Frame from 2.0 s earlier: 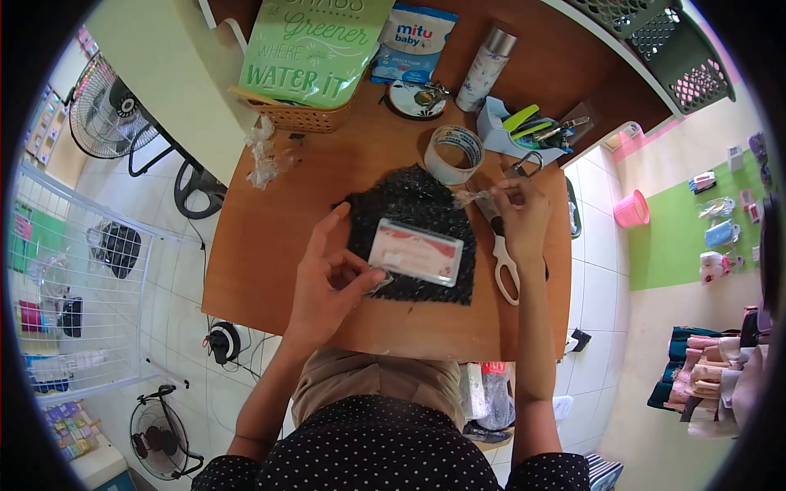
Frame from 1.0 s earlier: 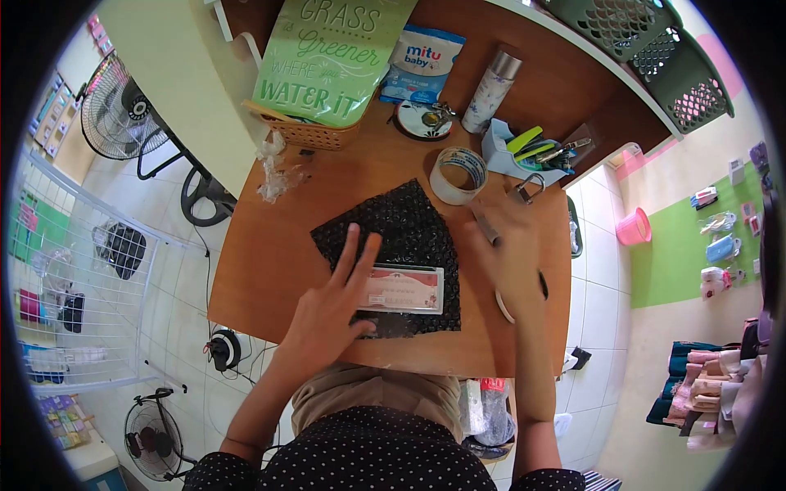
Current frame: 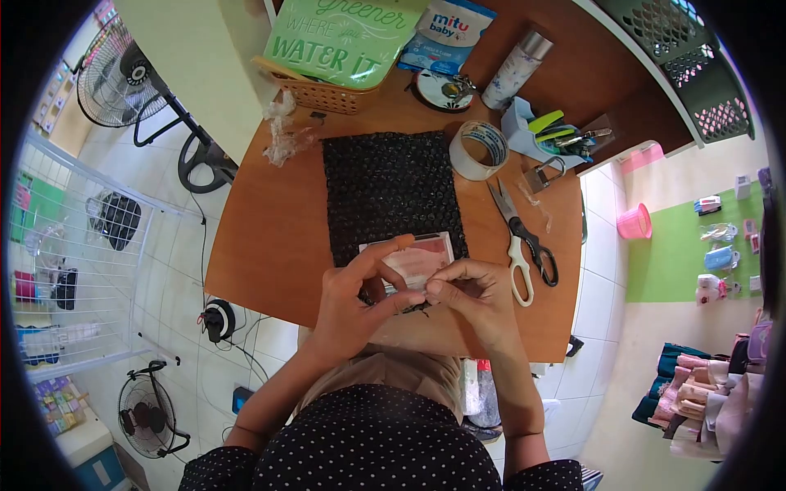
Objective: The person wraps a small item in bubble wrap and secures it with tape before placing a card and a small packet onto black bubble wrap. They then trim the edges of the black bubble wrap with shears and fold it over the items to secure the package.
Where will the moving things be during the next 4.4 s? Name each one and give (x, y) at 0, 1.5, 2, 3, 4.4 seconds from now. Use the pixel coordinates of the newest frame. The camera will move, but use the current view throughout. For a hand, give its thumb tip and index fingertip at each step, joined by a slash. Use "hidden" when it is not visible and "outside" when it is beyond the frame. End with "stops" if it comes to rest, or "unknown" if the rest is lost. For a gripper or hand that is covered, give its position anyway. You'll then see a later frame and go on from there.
wide clear tape piece: (420, 296) (430, 295) (419, 273) (414, 292) (435, 294)
left hand: (418, 303)/(403, 239) (402, 288)/(389, 271) (392, 269)/(383, 251) (399, 284)/(376, 255) (375, 251)/(332, 192)
right hand: (429, 288)/(426, 285) (453, 299)/(461, 301) (433, 293)/(439, 264) (440, 295)/(438, 266) (454, 288)/(456, 275)

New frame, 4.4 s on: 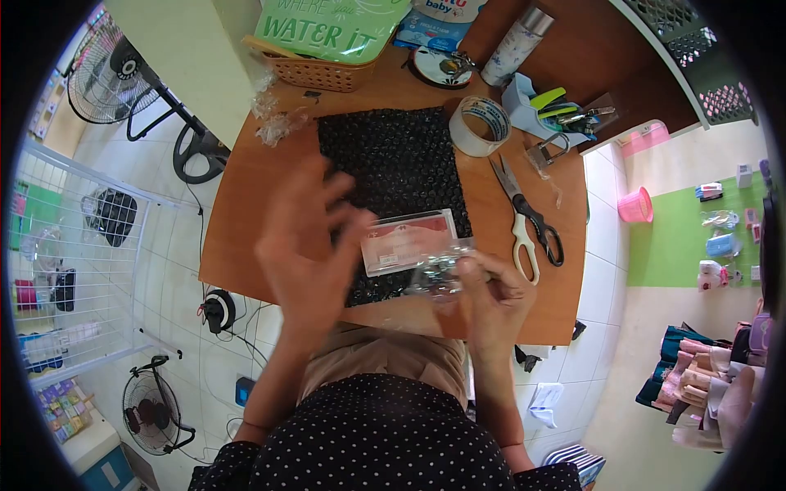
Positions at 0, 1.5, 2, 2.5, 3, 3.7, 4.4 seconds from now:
black bubble wrap sheet: (392, 196) (392, 196) (392, 196) (393, 193) (398, 185) (413, 188) (413, 188)
wide clear tape piece: (440, 273) (569, 198) (573, 223) (579, 225) (579, 225) (604, 227) (470, 248)
left hand: (374, 227)/(327, 166) (398, 243)/(365, 187) (392, 242)/(371, 193) (388, 304)/(403, 265) (394, 269)/(403, 243) (407, 265)/(409, 227) (460, 257)/(452, 222)
right hand: (460, 266)/(461, 252) (574, 191)/(574, 185) (585, 226)/(600, 222) (434, 294)/(433, 278) (487, 229)/(497, 220) (613, 219)/(610, 217) (535, 258)/(551, 245)

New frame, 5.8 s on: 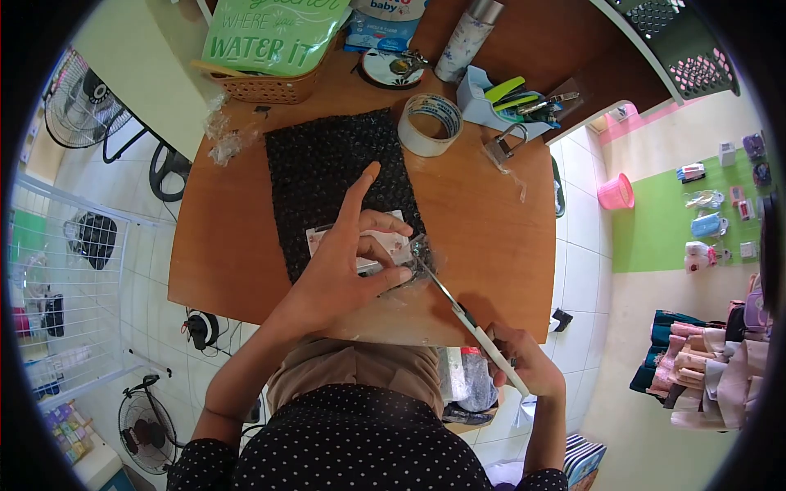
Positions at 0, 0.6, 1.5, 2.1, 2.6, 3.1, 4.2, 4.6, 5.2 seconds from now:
black and white shears: (472, 327) (466, 331) (471, 332) (468, 331) (499, 285) (471, 281) stops
wide clear tape piece: (415, 260) (410, 265) (400, 278) (392, 278) (377, 290) (389, 284) (505, 211) (498, 212) (498, 212)
small clear tape piece: hidden hidden hidden (423, 271) (466, 215) (449, 219) stops
left hand: (403, 275)/(371, 168) (400, 277)/(378, 181) (416, 301)/(401, 203) (404, 302)/(391, 201) (381, 294)/(375, 198) (387, 286)/(377, 189) (349, 317)/(355, 278) (339, 312)/(360, 272) (340, 307)/(365, 278)
right hand: (476, 384)/(489, 354) (476, 375)/(485, 348) (475, 385)/(490, 349) (478, 386)/(485, 354) (486, 340)/(511, 319) (486, 322)/(511, 293) (509, 217)/(525, 194) (384, 304)/(383, 289) (397, 285)/(393, 274)

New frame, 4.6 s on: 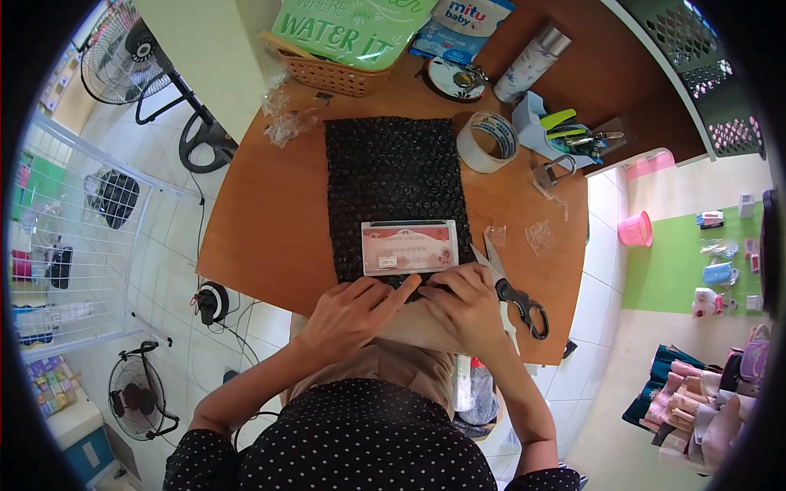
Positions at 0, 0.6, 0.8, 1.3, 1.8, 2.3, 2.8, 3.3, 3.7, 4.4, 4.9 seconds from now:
black bubble wrap sheet: (397, 203) (397, 200) (397, 198) (396, 193) (393, 190) (385, 189) (379, 185) (386, 191) (388, 192) stops
small clear tape piece: (495, 236) (495, 236) (495, 236) (504, 230) (514, 224) (407, 249) (409, 245) (409, 246) (409, 248) (408, 244) hidden
left hand: (383, 310)/(414, 274) (385, 306)/(417, 281) (401, 297)/(419, 266) (394, 261)/(392, 217) (391, 251)/(391, 213) stops
right hand: (426, 308)/(428, 294) (443, 291)/(442, 280) (441, 279)/(444, 270) (465, 243)/(483, 232) (521, 223)/(522, 222) (432, 260)/(422, 239) (418, 251)/(423, 226) (416, 250)/(431, 225) (417, 249)/(426, 241) (417, 239)/(443, 233) (437, 222)/(460, 228)

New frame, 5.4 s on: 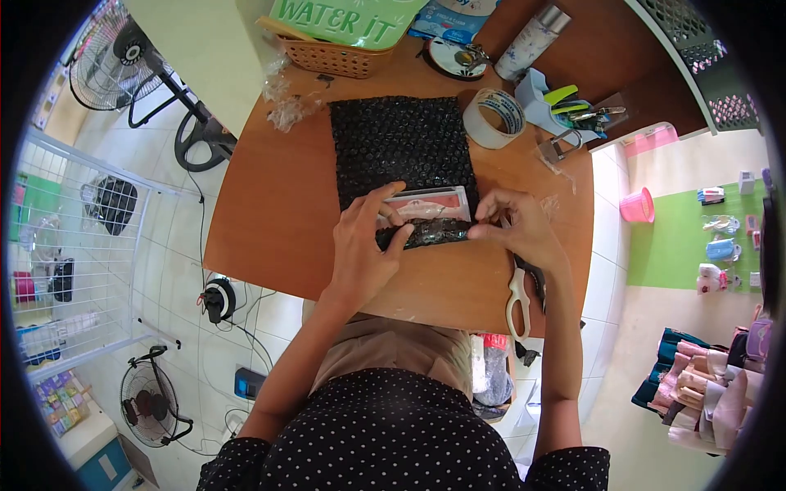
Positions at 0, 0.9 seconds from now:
black bubble wrap sheet: (403, 172) (396, 192)
clear case with pink card: (424, 210) (407, 242)
left hand: (404, 229)/(402, 189) (393, 284)/(400, 253)
right hand: (471, 229)/(479, 223) (443, 273)/(427, 240)

